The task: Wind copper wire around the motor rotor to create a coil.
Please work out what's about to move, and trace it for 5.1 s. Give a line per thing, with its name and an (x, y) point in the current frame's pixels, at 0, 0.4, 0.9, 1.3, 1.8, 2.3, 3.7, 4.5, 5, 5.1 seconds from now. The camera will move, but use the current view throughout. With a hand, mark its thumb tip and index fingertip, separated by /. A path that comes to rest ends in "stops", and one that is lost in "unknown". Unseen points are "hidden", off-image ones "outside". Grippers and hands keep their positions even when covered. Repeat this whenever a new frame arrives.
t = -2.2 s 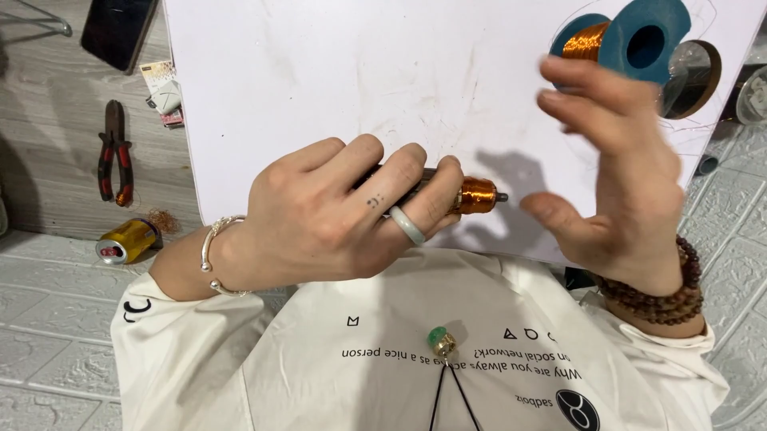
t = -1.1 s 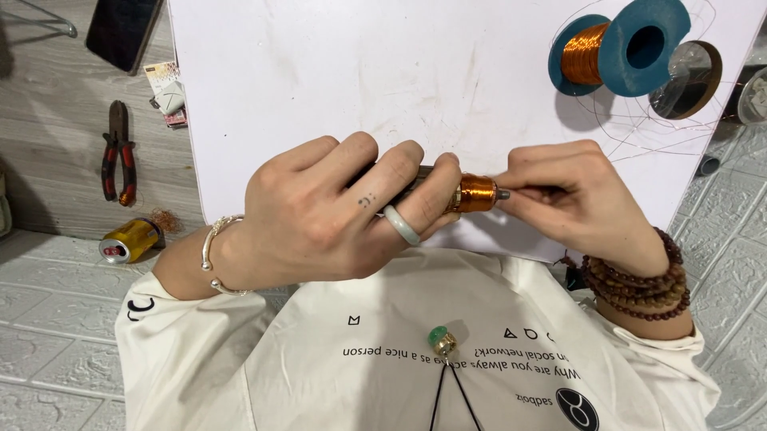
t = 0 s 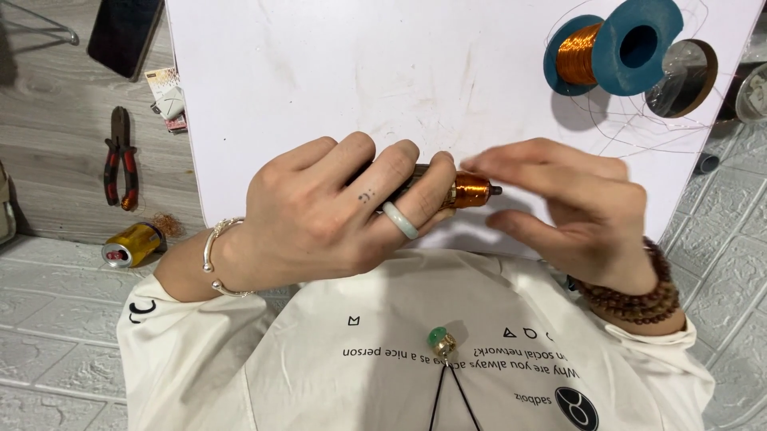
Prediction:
motor rotor with copper coil: (457, 189) (455, 184) (472, 214) (473, 219) (468, 221) (468, 220) (461, 208) (440, 124) (454, 169) (452, 174)
thin copper wire strand: (599, 138) (496, 205) (627, 127) (627, 127) (471, 199) (471, 198) (473, 174) (449, 170) (470, 135) (465, 135)
left hand: (457, 192)/(443, 160) (455, 182)/(437, 157) (452, 188)/(455, 186) (452, 194)/(456, 189) (446, 193)/(455, 185) (455, 192)/(449, 185) (466, 220)/(441, 173) (436, 145)/(432, 84) (452, 186)/(439, 136) (452, 191)/(437, 139)
right hand: (475, 215)/(484, 160) (510, 205)/(496, 201) (509, 245)/(507, 192) (483, 234)/(485, 210) (477, 228)/(479, 207) (476, 232)/(482, 196) (477, 165)/(483, 147) (455, 187)/(463, 180) (475, 119)/(487, 118) (469, 114)/(475, 118)

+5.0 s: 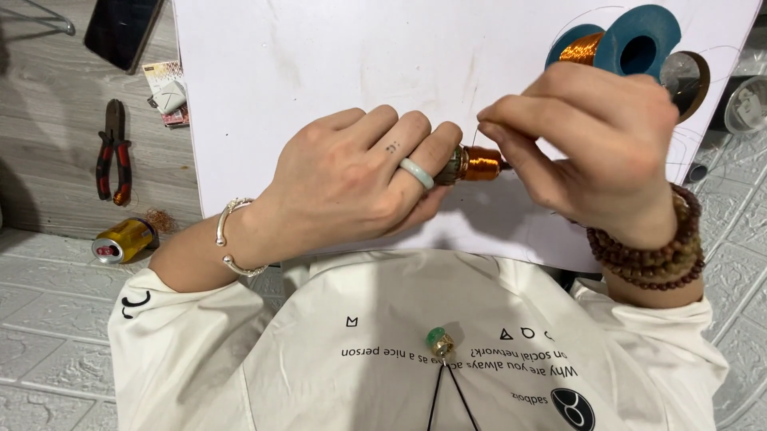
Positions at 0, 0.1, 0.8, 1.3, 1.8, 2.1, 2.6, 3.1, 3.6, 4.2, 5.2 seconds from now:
motor rotor with copper coil: (459, 163) (457, 168) (440, 123) (451, 143) (452, 166) (429, 115) (455, 124) (540, 92) (553, 86) (565, 105) (612, 242)
thin copper wire strand: (476, 129) (471, 129) (442, 155) (451, 168) (459, 140) (441, 139) (466, 119) (567, 128) (589, 77) (583, 46) (584, 163)
left hand: (457, 180)/(445, 130) (457, 184)/(443, 132) (439, 134)/(416, 91) (444, 156)/(427, 116) (460, 185)/(434, 128) (427, 142)/(432, 85) (439, 132)/(448, 90) (522, 132)/(559, 22) (508, 49)/(571, 19) (530, 100)/(607, 33) (602, 227)/(642, 291)
right hand: (481, 114)/(493, 113) (476, 108)/(481, 113) (449, 159)/(445, 154) (461, 176)/(465, 167) (462, 123)/(464, 131) (457, 138)/(458, 151) (475, 108)/(482, 106) (558, 99)/(538, 78) (590, 93)/(592, 88) (592, 52)/(570, 50) (597, 151)/(572, 136)

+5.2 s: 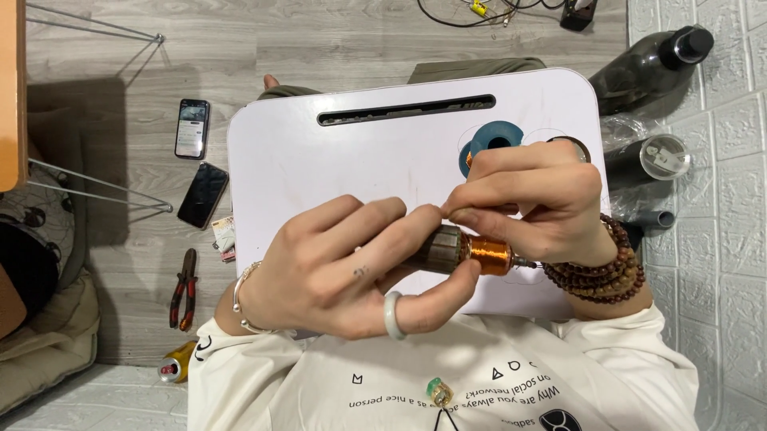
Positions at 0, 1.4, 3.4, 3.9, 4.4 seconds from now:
motor rotor with copper coil: (455, 250) (459, 243) (442, 246) stops
thin copper wire strand: (447, 217) (466, 195) hidden hidden (505, 220)
left hand: (449, 244)/(481, 275) (456, 240)/(448, 214) (439, 249)/(432, 216) (449, 241)/(427, 215) (451, 242)/(426, 218)
right hand: (455, 210)/(448, 206) (469, 167)/(472, 169) unknown

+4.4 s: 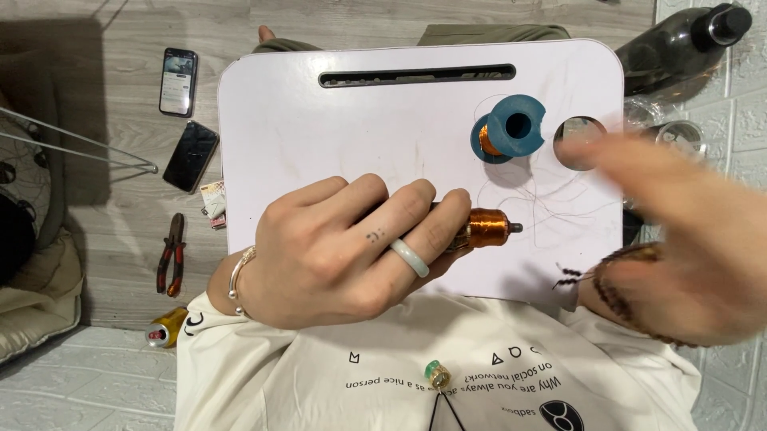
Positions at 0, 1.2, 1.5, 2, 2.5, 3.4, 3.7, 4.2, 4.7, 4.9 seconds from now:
motor rotor with copper coil: (469, 229) (476, 243) (473, 241) (469, 235) (469, 166) (482, 203) (487, 218) (456, 150) (477, 170) (484, 193)
thin copper wire strand: (533, 201) (497, 210) (498, 211) (475, 179) (480, 194) (489, 187) (490, 176) (466, 176) (478, 177) (489, 177)
left hand: (481, 224)/(454, 195) (500, 243)/(464, 207) (484, 248)/(459, 205) (476, 234)/(454, 196) (462, 168)/(457, 141) (479, 187)/(464, 168) (499, 212)/(469, 180) (455, 155)/(445, 110) (454, 145)/(456, 139) (475, 178)/(469, 163)
right hand: (577, 267)/(544, 160) (530, 200)/(512, 191) (521, 203)/(517, 193) (480, 158)/(489, 146) (475, 160)/(481, 162) (502, 175)/(503, 166) (491, 159)/(500, 155) (468, 163)/(477, 152) (487, 175)/(487, 168) (502, 165)/(505, 161)

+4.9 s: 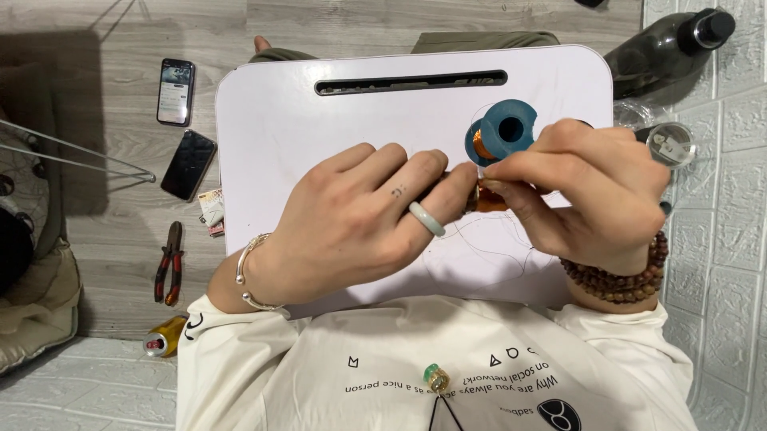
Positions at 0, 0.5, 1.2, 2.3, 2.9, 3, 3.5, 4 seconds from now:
motor rotor with copper coil: (476, 195) (459, 188) (452, 153) (451, 167) (452, 165) (452, 171) (470, 216) (454, 180)
thin copper wire strand: (481, 180) (465, 158) (459, 180) (458, 205) (456, 185) (457, 185) (473, 182) (452, 230)
left hand: (467, 181)/(461, 166) (452, 188)/(456, 147) (436, 150)/(439, 117) (441, 168)/(451, 131) (433, 156)/(438, 129) (437, 163)/(440, 134) (466, 207)/(463, 172) (443, 175)/(453, 151)
right hand: (493, 167)/(496, 164) (467, 176)/(466, 156) (470, 181)/(474, 179) (456, 178)/(458, 173) (474, 169)/(466, 180) (469, 170)/(466, 180) (480, 165)/(482, 163) (490, 151)/(482, 114)

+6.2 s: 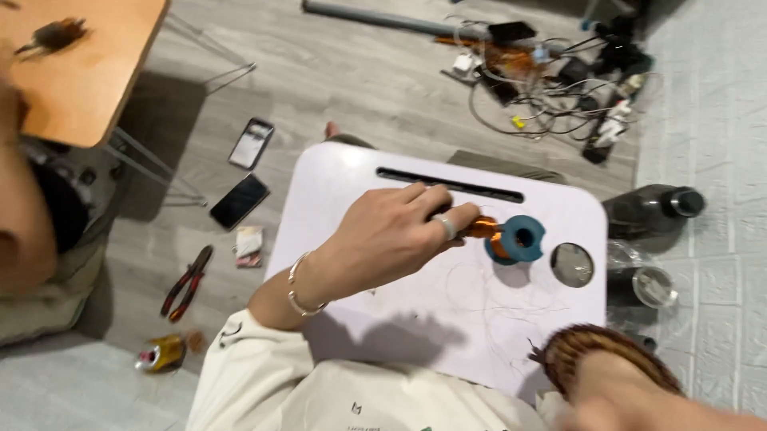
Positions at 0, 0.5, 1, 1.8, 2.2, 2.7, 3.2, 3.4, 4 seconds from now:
motor rotor with copper coil: (472, 226) (481, 211) (483, 212) (478, 212) (469, 194) (482, 219) (490, 244) (493, 251) (473, 171)
thin copper wire strand: (485, 305) (485, 305) (485, 305) (493, 240) (481, 217) (493, 227) (505, 224) (506, 222) (481, 201)
left hand: (459, 228)/(466, 211) (472, 213)/(478, 195) (457, 206)/(473, 196) (480, 227)/(493, 187) (471, 212)/(480, 165) (474, 228)/(467, 203) (494, 248)/(475, 221) (496, 250)/(488, 221) (475, 182)/(477, 135)

